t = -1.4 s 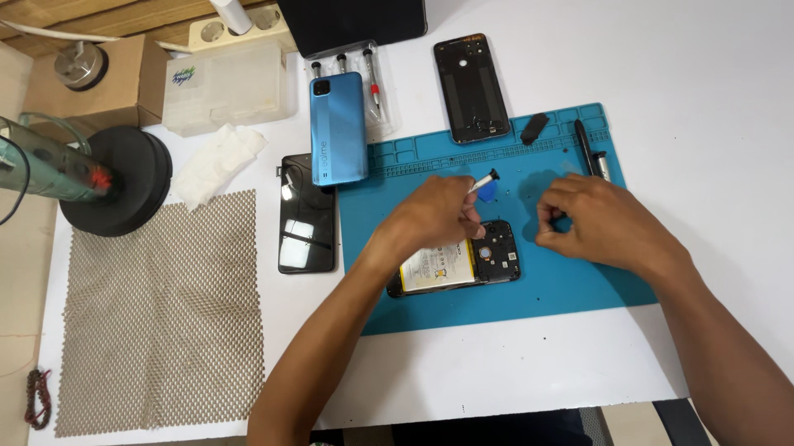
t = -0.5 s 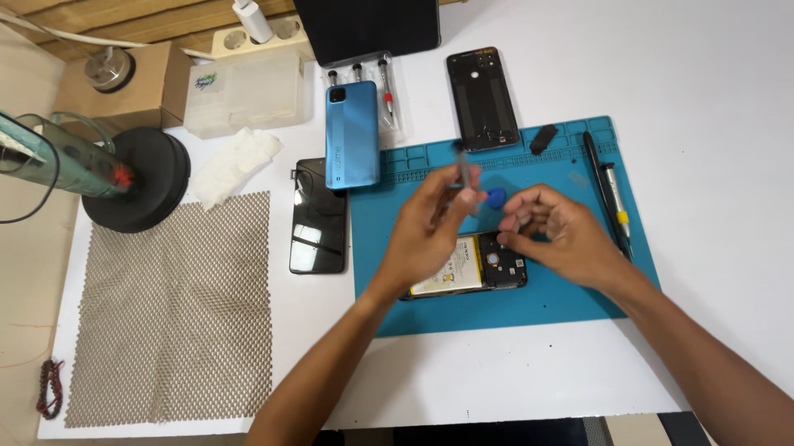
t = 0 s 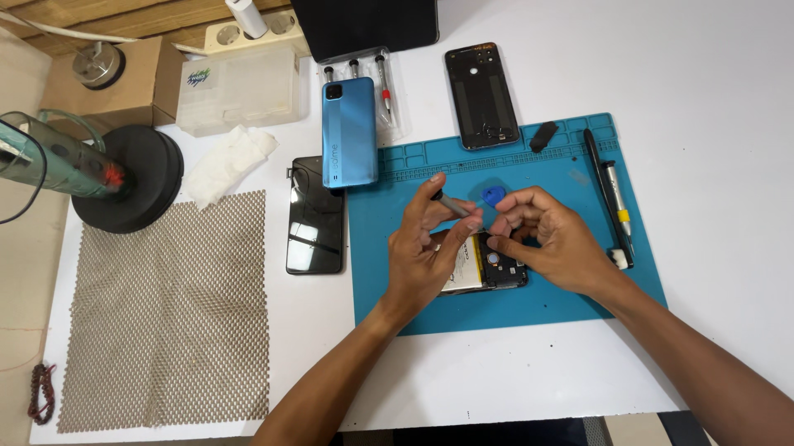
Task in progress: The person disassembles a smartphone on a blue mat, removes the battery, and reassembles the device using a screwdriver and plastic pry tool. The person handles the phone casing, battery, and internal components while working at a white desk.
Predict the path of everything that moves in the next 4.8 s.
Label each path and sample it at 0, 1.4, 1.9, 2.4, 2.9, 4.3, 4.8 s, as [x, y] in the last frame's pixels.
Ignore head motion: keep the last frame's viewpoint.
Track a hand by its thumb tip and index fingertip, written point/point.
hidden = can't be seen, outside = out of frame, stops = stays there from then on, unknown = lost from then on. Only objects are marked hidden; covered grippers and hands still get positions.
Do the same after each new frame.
silver precision screwdriver with black cap: [457, 208] [480, 211] [482, 210] [488, 211] [485, 218] [455, 198] [455, 201]
left hand: [474, 227]/[440, 173] [487, 229]/[491, 185] [488, 229]/[492, 184] [495, 227]/[499, 182] [503, 237]/[504, 190] [469, 214]/[433, 157] [475, 219]/[427, 163]
right hand: [494, 244]/[497, 213] [505, 236]/[496, 210] [503, 235]/[502, 200] [489, 232]/[498, 179] [555, 193]/[556, 184] [504, 242]/[502, 220] [502, 237]/[505, 216]

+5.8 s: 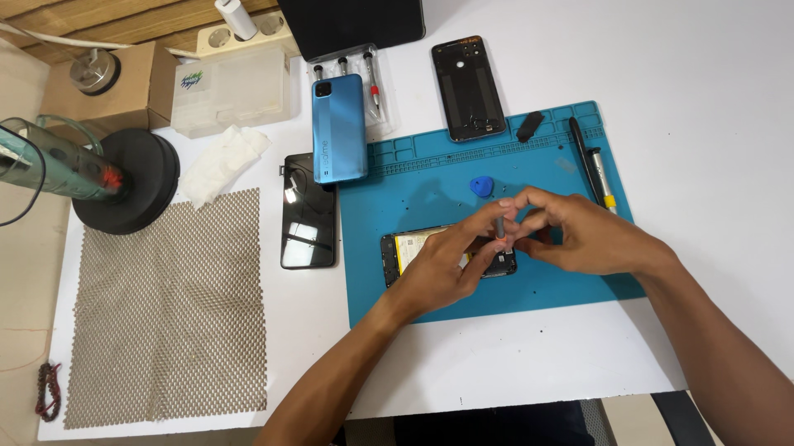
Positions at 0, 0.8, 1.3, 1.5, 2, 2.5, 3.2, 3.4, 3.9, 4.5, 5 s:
silver precision screwdriver with black cap: [500, 228] [509, 232] [507, 228] [509, 231] [506, 232] [507, 231] [490, 224] [449, 215] [434, 232] [436, 235] [440, 239]
left hand: [504, 251]/[510, 202] [500, 259]/[519, 217] [510, 250]/[520, 205] [513, 256]/[524, 207] [510, 259]/[519, 213] [514, 253]/[524, 205] [500, 245]/[497, 194] [465, 234]/[424, 176] [454, 251]/[406, 198] [455, 252]/[410, 201] [461, 259]/[418, 214]
right hand: [524, 254]/[507, 222] [506, 260]/[492, 204] [494, 279]/[490, 233] [493, 280]/[508, 261] [506, 283]/[485, 219] [515, 178]/[520, 173] [513, 209]/[519, 193] [500, 248]/[503, 225] [483, 267]/[485, 240] [487, 263]/[489, 241] [489, 260]/[493, 238]

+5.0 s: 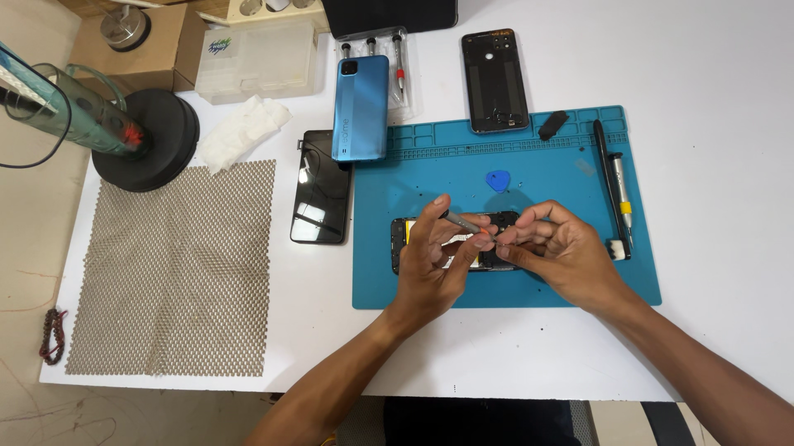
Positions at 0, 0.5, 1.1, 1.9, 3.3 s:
silver precision screwdriver with black cap: [465, 224] [468, 224] [486, 238] [497, 250] [499, 252]
left hand: [482, 246]/[447, 196] [485, 247]/[452, 193] [488, 261]/[494, 213] [498, 273]/[508, 235] [506, 276]/[517, 236]
right hand: [508, 251]/[514, 230] [507, 251]/[515, 230] [510, 268]/[504, 243] [503, 269]/[500, 223] [536, 220]/[536, 197]

